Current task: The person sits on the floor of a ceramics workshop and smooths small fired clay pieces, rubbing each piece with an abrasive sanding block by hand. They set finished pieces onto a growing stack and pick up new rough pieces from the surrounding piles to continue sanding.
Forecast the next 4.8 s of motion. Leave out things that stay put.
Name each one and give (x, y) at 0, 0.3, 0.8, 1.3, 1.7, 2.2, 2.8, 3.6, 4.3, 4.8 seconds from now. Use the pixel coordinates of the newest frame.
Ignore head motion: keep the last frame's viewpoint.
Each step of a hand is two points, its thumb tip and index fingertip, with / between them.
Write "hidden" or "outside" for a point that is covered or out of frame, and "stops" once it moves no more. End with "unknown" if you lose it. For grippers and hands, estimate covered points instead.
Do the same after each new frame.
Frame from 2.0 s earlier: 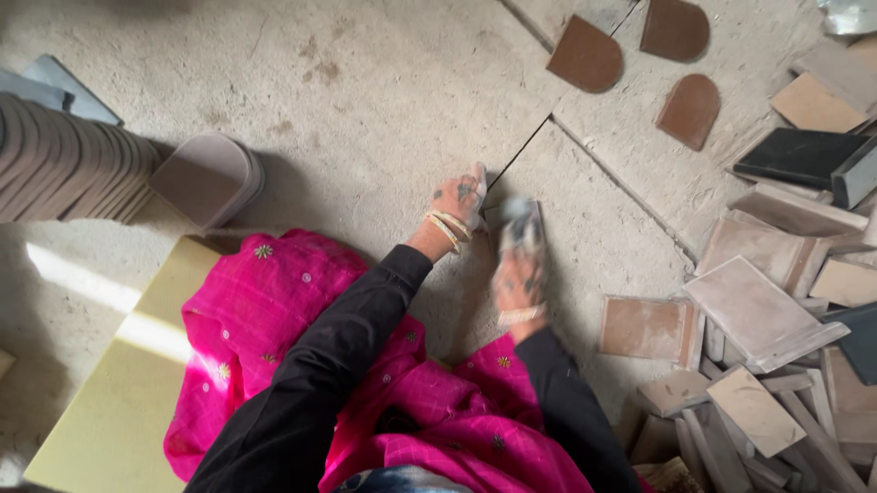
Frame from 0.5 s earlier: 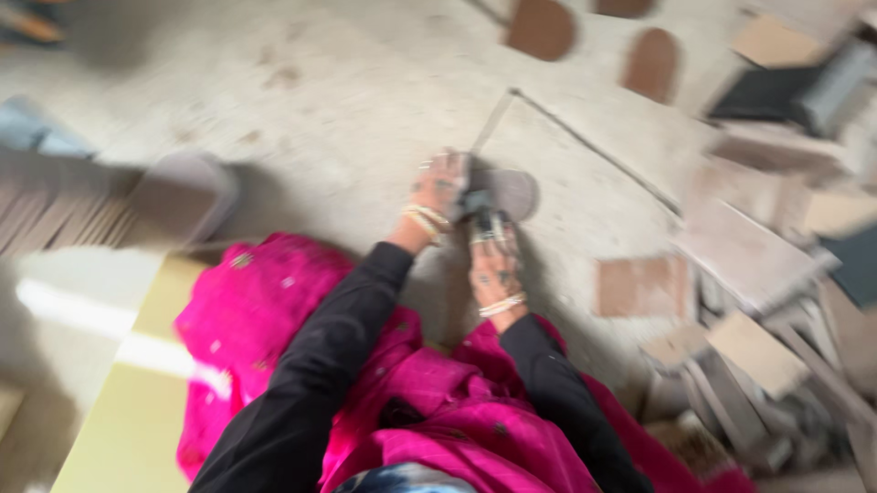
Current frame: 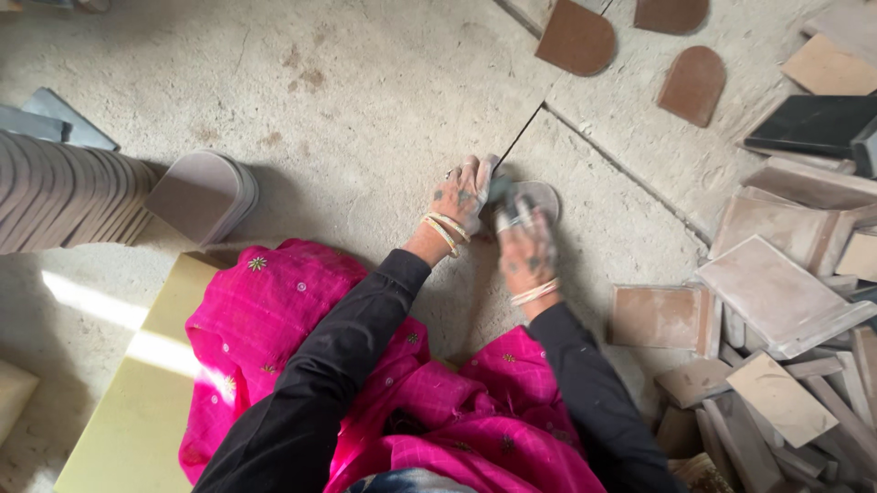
dusty brown arch-shaped tile: (528, 203) (529, 202) (520, 201) (523, 212) (520, 219) (524, 220) (523, 216) (526, 220) (517, 213) (532, 215)
blue-grey sanding block: (510, 201) (505, 194) (533, 194) (554, 213) (548, 197) (540, 228) (522, 209) (553, 207) (537, 177) (517, 220)
left hand: (468, 208)/(488, 157) (475, 217)/(488, 156) (484, 225)/(489, 168) (509, 233)/(506, 185) (502, 243)/(496, 209) (499, 246)/(497, 215) (496, 232)/(497, 209) (497, 244)/(490, 214) (491, 242)/(492, 224) (492, 237)/(491, 220)
right hand: (512, 243)/(509, 209) (510, 235)/(505, 205) (524, 239)/(524, 209) (531, 265)/(541, 240) (537, 254)/(541, 220) (538, 271)/(540, 234) (521, 258)/(522, 225) (533, 254)/(542, 218) (524, 241)/(530, 197) (532, 257)/(521, 222)

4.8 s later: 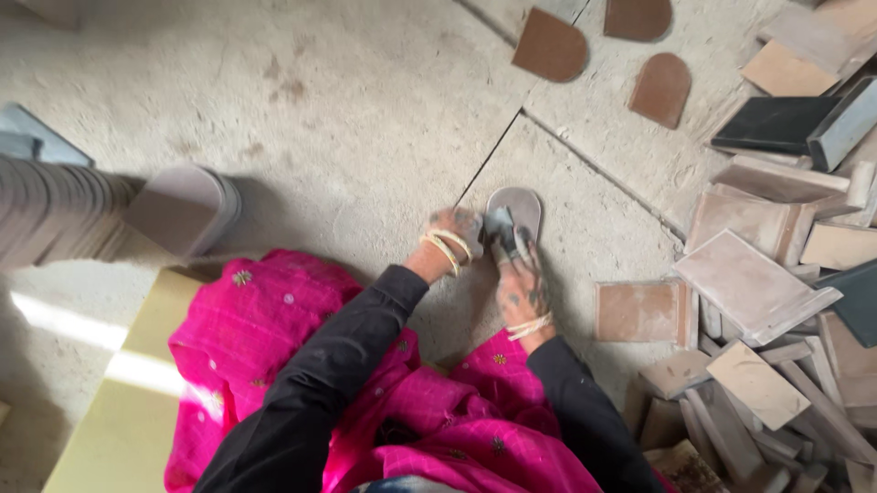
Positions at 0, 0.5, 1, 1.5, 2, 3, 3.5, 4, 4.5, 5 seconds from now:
dusty brown arch-shaped tile: (514, 219) (502, 218) (518, 219) (513, 217) (513, 215) (516, 201) (482, 220) (473, 215) (498, 225) (491, 223)
blue-grey sanding block: (500, 225) (511, 176) (495, 194) (508, 208) (500, 206) (527, 251) (513, 245) (493, 199) (484, 231) (512, 189)
left hand: (476, 243)/(474, 226) (477, 248)/(471, 225) (474, 249)/(474, 235) (479, 246)/(477, 234) (481, 246)/(475, 221) (504, 209)/(536, 187) (467, 239)/(459, 189) (464, 222)/(458, 209) (469, 244)/(462, 217) (474, 239)/(464, 212)
right hand: (516, 261)/(504, 227) (520, 229)/(513, 204) (504, 243)/(499, 210) (519, 264)/(511, 239) (519, 244)/(508, 220) (525, 295)/(527, 283) (517, 282)/(519, 257) (477, 253)/(473, 231) (503, 270)/(495, 243) (502, 252)/(508, 232)

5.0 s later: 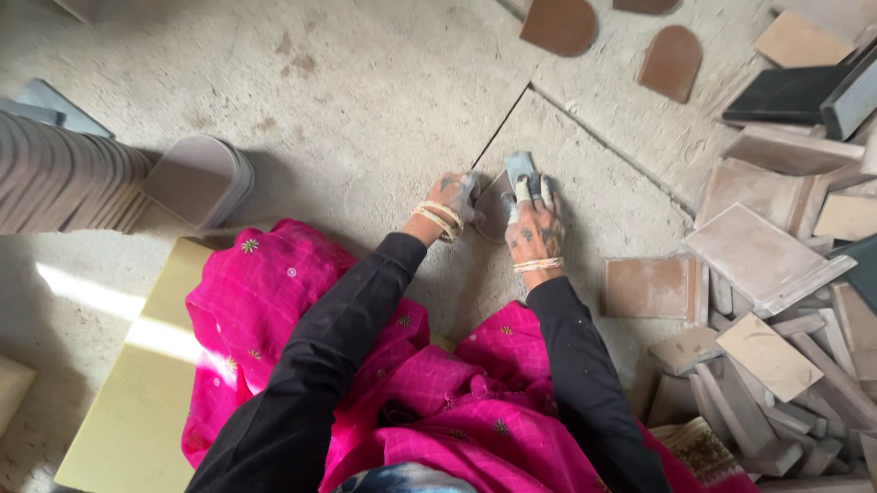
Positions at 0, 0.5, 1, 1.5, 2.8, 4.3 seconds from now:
blue-grey sanding block: (521, 170) (515, 175) (527, 182) (536, 186) (528, 198) (515, 200)
left hand: (483, 221)/(473, 195) (478, 208)/(471, 207) (480, 209)/(472, 210) (479, 209)/(474, 212) (478, 207)/(480, 210) (481, 210)/(494, 163)
right hand: (512, 233)/(517, 213) (517, 240)/(523, 210) (513, 247)/(524, 211) (525, 239)/(535, 200) (508, 266)/(524, 224) (489, 259)/(508, 227)

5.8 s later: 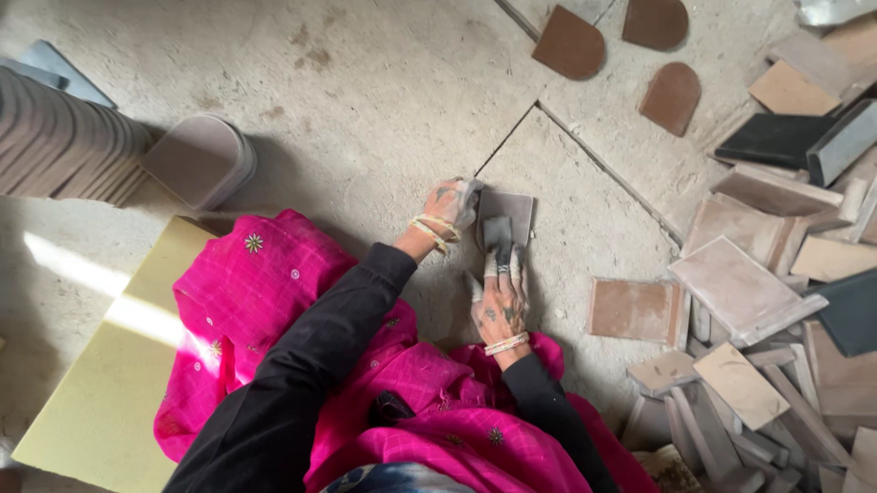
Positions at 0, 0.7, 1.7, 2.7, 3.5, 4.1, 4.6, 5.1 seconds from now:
dusty brown arch-shaped tile: (506, 220) (502, 210) (505, 231) (478, 227) (474, 228) (485, 230) (493, 223) (513, 227)
blue-grey sanding block: (497, 234) (533, 225) (523, 229) (505, 234) (493, 234) (517, 238) (534, 250) (505, 228)
left hand: (471, 207)/(477, 189) (497, 209)/(493, 187) (505, 247)/(527, 229) (449, 228)/(457, 220) (479, 254)/(477, 241) (489, 254)/(492, 241) (495, 243)/(502, 231) (496, 247)/(512, 222)
right hand: (485, 271)/(505, 240) (533, 261)/(541, 237) (518, 278)/(526, 249) (524, 282)/(521, 253) (503, 265)/(495, 240) (518, 274)/(509, 241) (545, 272)/(537, 253) (506, 280)/(502, 262)

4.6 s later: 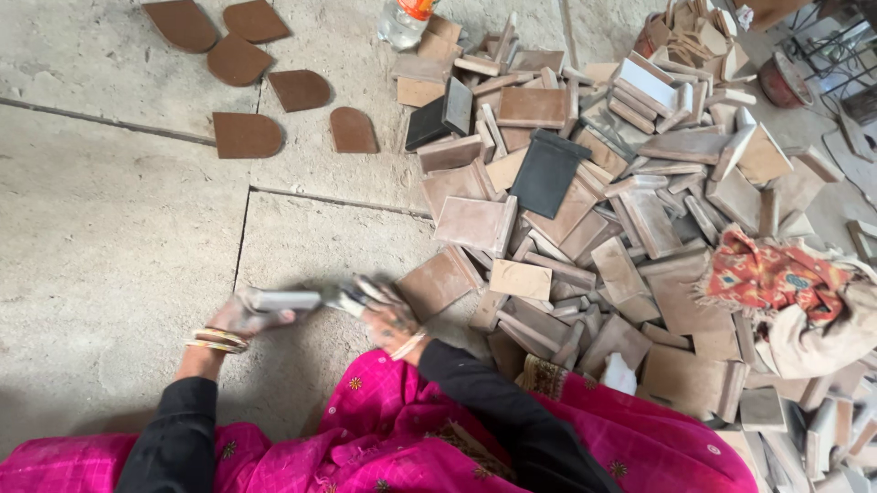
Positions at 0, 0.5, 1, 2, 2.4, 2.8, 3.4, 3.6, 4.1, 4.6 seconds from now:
dusty brown arch-shaped tile: (286, 301) (310, 293) (309, 290) (301, 285) (303, 294) (300, 286) (301, 281) (310, 284) (304, 280) (288, 293)
blue-grey sanding block: (337, 297) (300, 298) (288, 295) (280, 294) (290, 272) (298, 254) (277, 292) (300, 254) (284, 284) (303, 275)
left hand: (298, 315)/(300, 302) (307, 318)/(307, 289) (314, 305)/(319, 271) (318, 313)/(310, 262) (315, 312)/(310, 264) (303, 304)/(306, 257) (314, 307)/(305, 257) (307, 306)/(307, 253) (306, 308)/(309, 273) (305, 322)/(287, 278)
right hand: (359, 307)/(342, 297) (333, 336)/(318, 325) (329, 327)/(311, 305) (325, 317)/(303, 299) (332, 313)/(314, 296) (329, 313)/(320, 295) (330, 312)/(310, 293) (333, 306)/(322, 291) (333, 307)/(322, 292) (333, 303)/(313, 296)

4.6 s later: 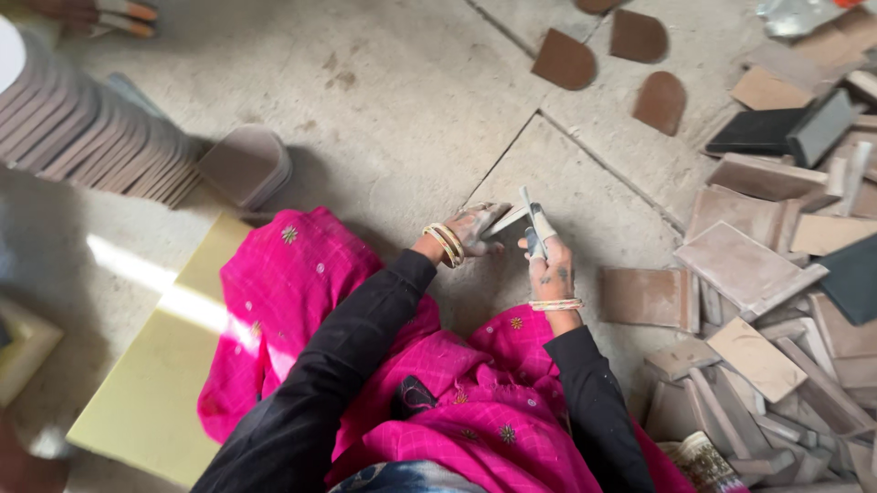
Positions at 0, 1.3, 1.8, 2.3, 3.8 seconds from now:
dusty brown arch-shaped tile: (508, 220) (496, 227) (498, 236) (492, 240) (498, 235)
blue-grey sanding block: (529, 214) (539, 212) (499, 212) (488, 225) (513, 204)
left hand: (506, 252)/(516, 208) (495, 252)/(498, 223) (499, 253)/(499, 230) (497, 265)/(499, 228) (490, 261)/(496, 228)
right hand: (537, 252)/(525, 235) (544, 252)/(538, 226) (517, 266)/(513, 248) (517, 272)/(506, 248) (521, 258)/(516, 232)

